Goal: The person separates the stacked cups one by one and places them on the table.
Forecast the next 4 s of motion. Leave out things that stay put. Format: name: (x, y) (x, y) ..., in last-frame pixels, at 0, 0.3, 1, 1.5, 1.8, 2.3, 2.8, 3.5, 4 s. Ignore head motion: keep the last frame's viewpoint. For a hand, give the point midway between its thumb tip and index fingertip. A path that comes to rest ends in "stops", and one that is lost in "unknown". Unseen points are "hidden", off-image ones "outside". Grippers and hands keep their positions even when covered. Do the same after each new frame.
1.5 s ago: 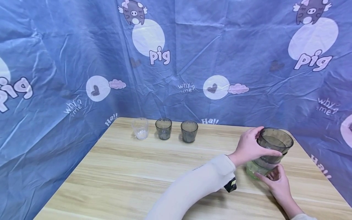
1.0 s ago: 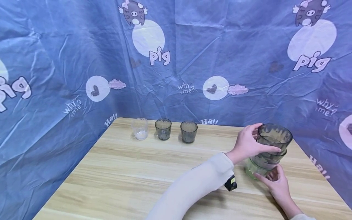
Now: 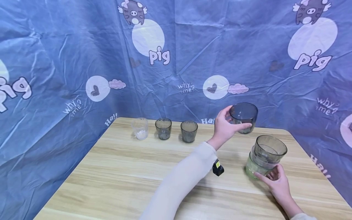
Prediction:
smoky gray cup: (243, 117) (229, 122) (218, 131) (215, 136) stops
left hand: (247, 115) (233, 119) (222, 129) (219, 134) (218, 134) (218, 130) (236, 126) (273, 143) (274, 147)

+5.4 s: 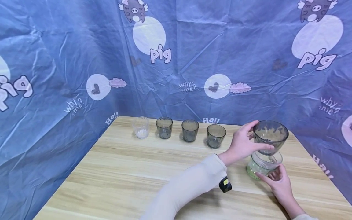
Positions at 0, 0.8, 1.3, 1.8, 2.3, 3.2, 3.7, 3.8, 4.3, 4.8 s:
smoky gray cup: (270, 137) (234, 127) (202, 134) (177, 142) (156, 146) (150, 147) stops
left hand: (271, 134) (233, 125) (202, 131) (176, 140) (156, 145) (148, 146) (149, 135) (152, 132) (185, 128) (223, 132)

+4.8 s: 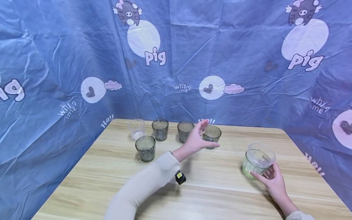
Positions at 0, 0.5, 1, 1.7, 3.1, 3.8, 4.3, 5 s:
clear cup: (260, 157) (260, 157) (260, 157) (260, 157) (264, 149) (242, 153) (223, 161) (192, 157)
left hand: (217, 132) (244, 143) (260, 151) (264, 154) (267, 143) (244, 149) (225, 157) (192, 154)

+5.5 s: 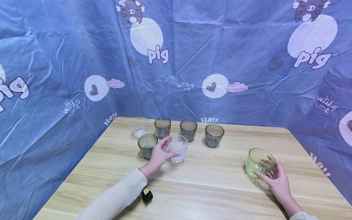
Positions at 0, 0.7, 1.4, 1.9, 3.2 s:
green cup: (259, 163) (259, 163) (259, 162) (247, 157) (206, 150)
left hand: (178, 146) (175, 146) (174, 145) (167, 140) (125, 145)
right hand: (268, 166) (268, 166) (267, 165) (255, 159) (213, 152)

